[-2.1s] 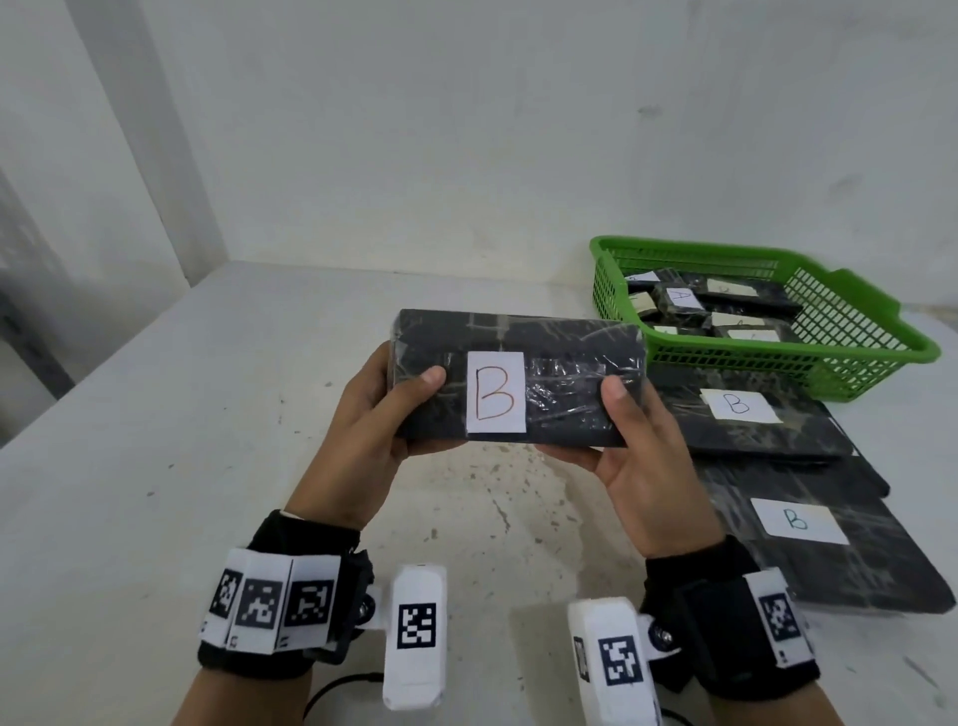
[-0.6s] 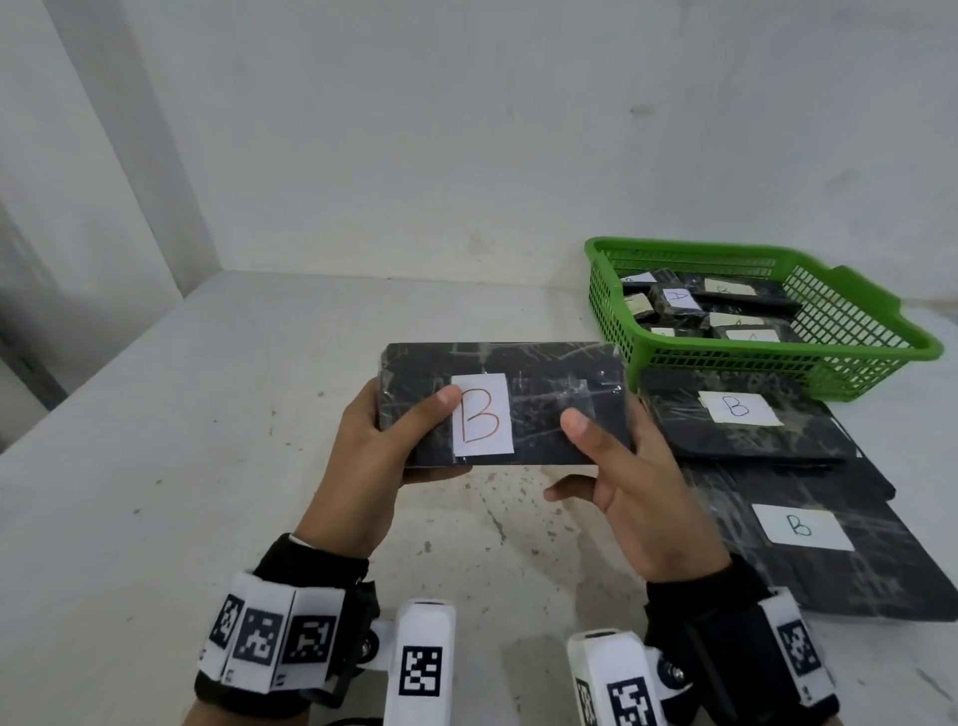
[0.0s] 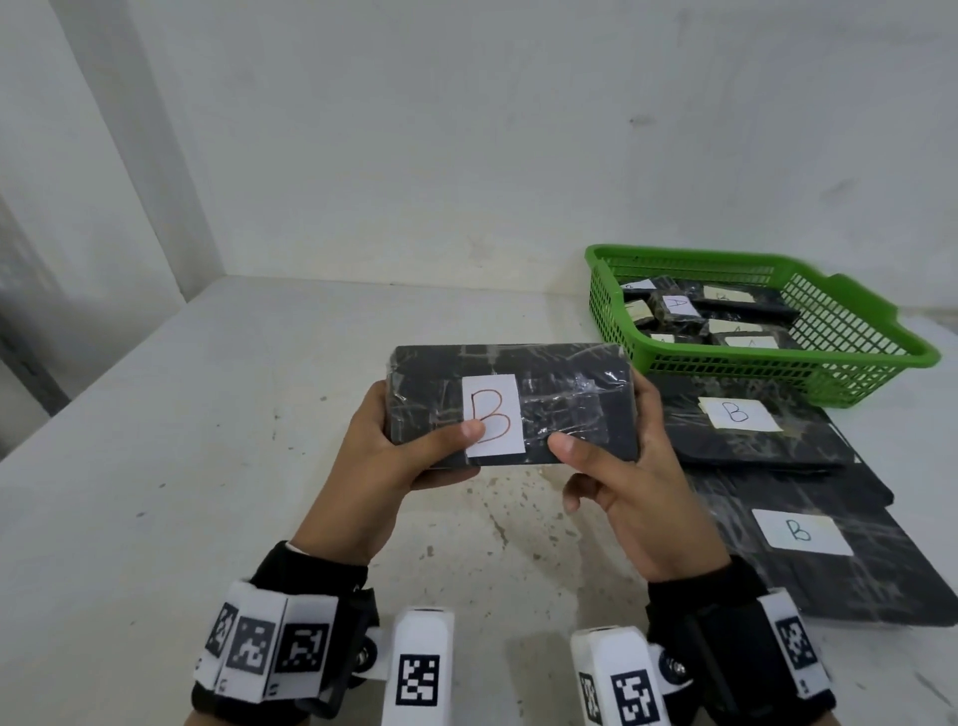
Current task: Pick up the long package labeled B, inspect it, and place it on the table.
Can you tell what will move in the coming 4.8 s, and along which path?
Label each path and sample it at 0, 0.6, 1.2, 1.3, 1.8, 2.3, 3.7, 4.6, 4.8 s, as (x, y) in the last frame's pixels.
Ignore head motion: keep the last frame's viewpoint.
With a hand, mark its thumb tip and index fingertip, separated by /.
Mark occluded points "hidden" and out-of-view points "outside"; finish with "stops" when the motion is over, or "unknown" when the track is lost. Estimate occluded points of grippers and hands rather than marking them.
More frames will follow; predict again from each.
long black wrapped package labeled B: (512, 404) (519, 420) (533, 424) (535, 427) (525, 426) (515, 399) (518, 431) (516, 438) (517, 440)
left hand: (483, 437)/(444, 382) (477, 424)/(452, 385) (489, 423)/(463, 391) (481, 433)/(466, 395) (483, 436)/(459, 392) (433, 400)/(432, 355) (469, 413)/(443, 406) (504, 429)/(444, 407) (516, 427)/(443, 409)
right hand: (560, 451)/(603, 362) (551, 432)/(607, 370) (586, 402)/(611, 372) (581, 408)/(611, 376) (551, 435)/(608, 379) (559, 435)/(597, 363) (587, 407)/(579, 409) (541, 433)/(567, 412) (534, 436)/(566, 419)

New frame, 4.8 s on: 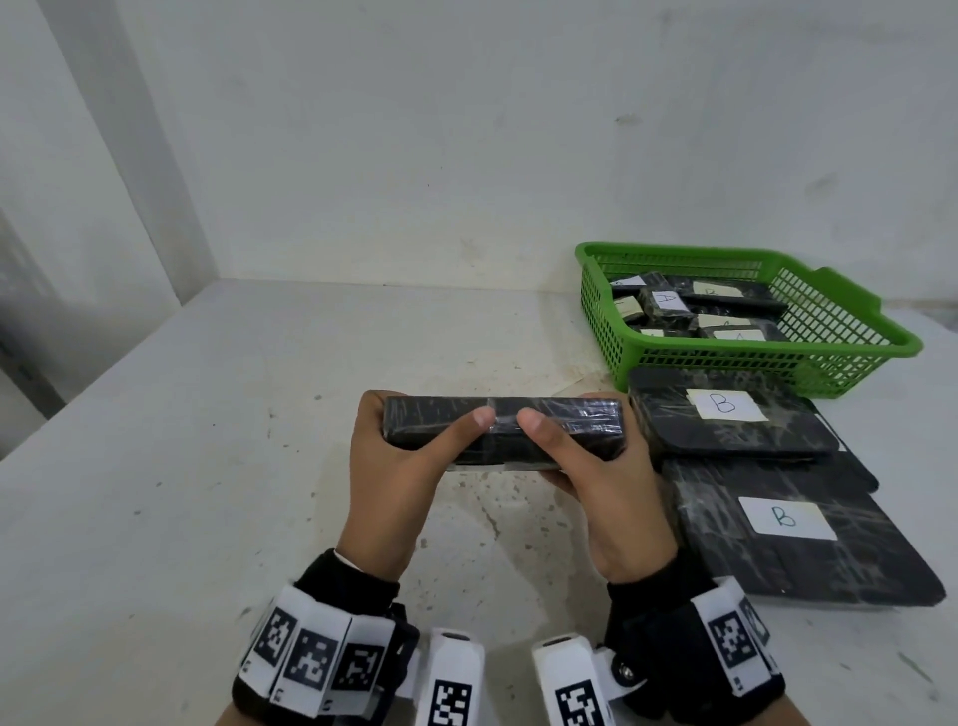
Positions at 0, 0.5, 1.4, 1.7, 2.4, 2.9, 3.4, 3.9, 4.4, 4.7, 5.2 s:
long black wrapped package labeled B: (504, 431) (507, 428) (488, 396) (483, 404) (502, 441) (501, 452) (501, 434) (492, 424) (484, 425) (489, 429) (491, 437)
left hand: (502, 417)/(433, 403) (418, 387)/(428, 390) (392, 386)/(389, 323) (389, 361)/(399, 347) (404, 377)/(431, 374) (420, 382)/(432, 405) (430, 404)/(434, 363) (436, 415)/(419, 364) (430, 408)/(412, 371) (419, 401)/(409, 380) (430, 408)/(413, 377)
right hand: (520, 426)/(554, 410) (563, 395)/(564, 406) (580, 396)/(585, 341) (572, 413)/(570, 359) (599, 379)/(557, 393) (598, 378)/(563, 404) (564, 402)/(570, 387) (542, 430)/(557, 376) (525, 471)/(550, 366) (527, 465)/(559, 354) (536, 445)/(562, 376)

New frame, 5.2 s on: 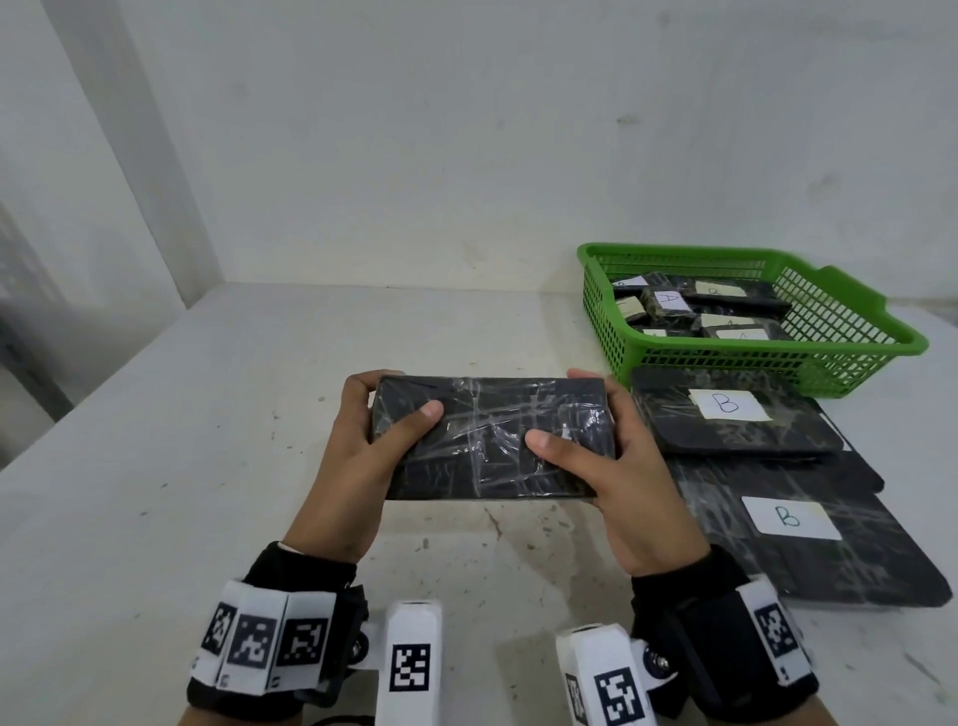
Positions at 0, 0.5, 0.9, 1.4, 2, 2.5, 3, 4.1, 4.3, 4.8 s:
long black wrapped package labeled B: (493, 437) (511, 441) (498, 423) (478, 396) (495, 416) (493, 421) (498, 423) (473, 396) (491, 411) (524, 412)
left hand: (431, 409)/(415, 378) (453, 429)/(432, 375) (436, 419)/(412, 363) (389, 361)/(404, 358) (413, 388)/(423, 396) (437, 397)/(425, 403) (457, 407)/(435, 393) (403, 372)/(405, 373) (423, 393)/(411, 373) (507, 461)/(501, 371)
right hand: (538, 445)/(563, 376) (546, 420)/(575, 394) (579, 400)/(579, 375) (554, 415)/(558, 366) (592, 388)/(565, 396) (596, 384)/(568, 400) (556, 397)/(569, 390) (602, 386)/(526, 372) (577, 400)/(538, 373) (536, 427)/(542, 388)

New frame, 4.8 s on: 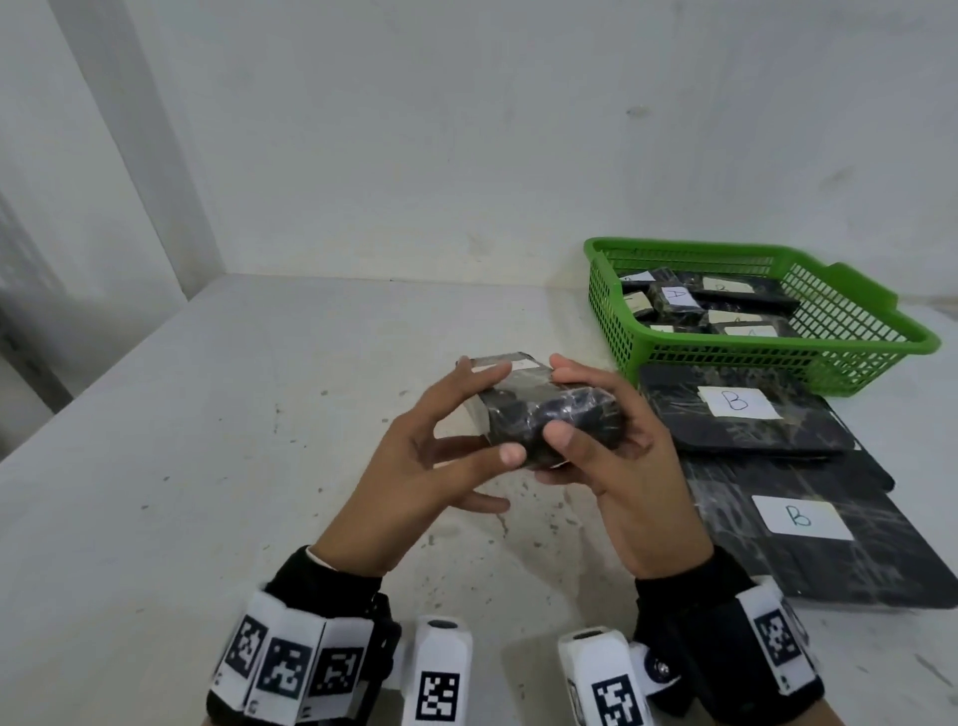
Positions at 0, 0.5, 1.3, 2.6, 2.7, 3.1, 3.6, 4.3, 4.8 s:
long black wrapped package labeled B: (536, 407) (533, 416) (512, 385) (549, 372) (539, 385) (527, 393) (530, 410) (537, 411) (540, 409)
left hand: (519, 457)/(512, 365) (503, 430)/(502, 381) (481, 424)/(487, 367) (511, 439)/(489, 347) (507, 429)/(485, 334) (486, 416)/(482, 361) (480, 411)/(483, 385) (503, 436)/(487, 399) (522, 469)/(492, 397)
right hand: (549, 424)/(554, 383) (602, 397)/(552, 376) (578, 389)/(567, 344) (544, 429)/(583, 362) (537, 434)/(578, 370) (565, 442)/(562, 366) (586, 393)/(561, 381) (562, 409)/(561, 388) (547, 420)/(562, 385)

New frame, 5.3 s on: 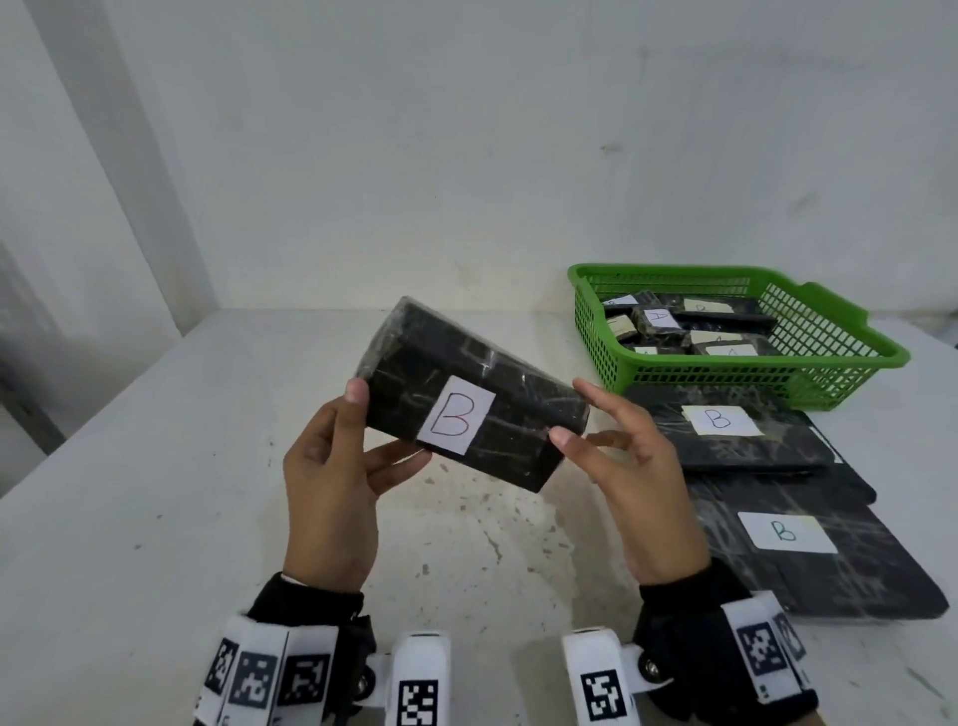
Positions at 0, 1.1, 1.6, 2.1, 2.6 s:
long black wrapped package labeled B: (473, 395) (840, 491) outside (908, 475) (908, 476)
left hand: (352, 387)/(390, 384) (646, 434)/(665, 453) (620, 486)/(644, 493) (613, 493)/(636, 496) (622, 503)/(643, 506)
right hand: (557, 431)/(578, 376) outside/(939, 490) outside outside/(955, 499) outside

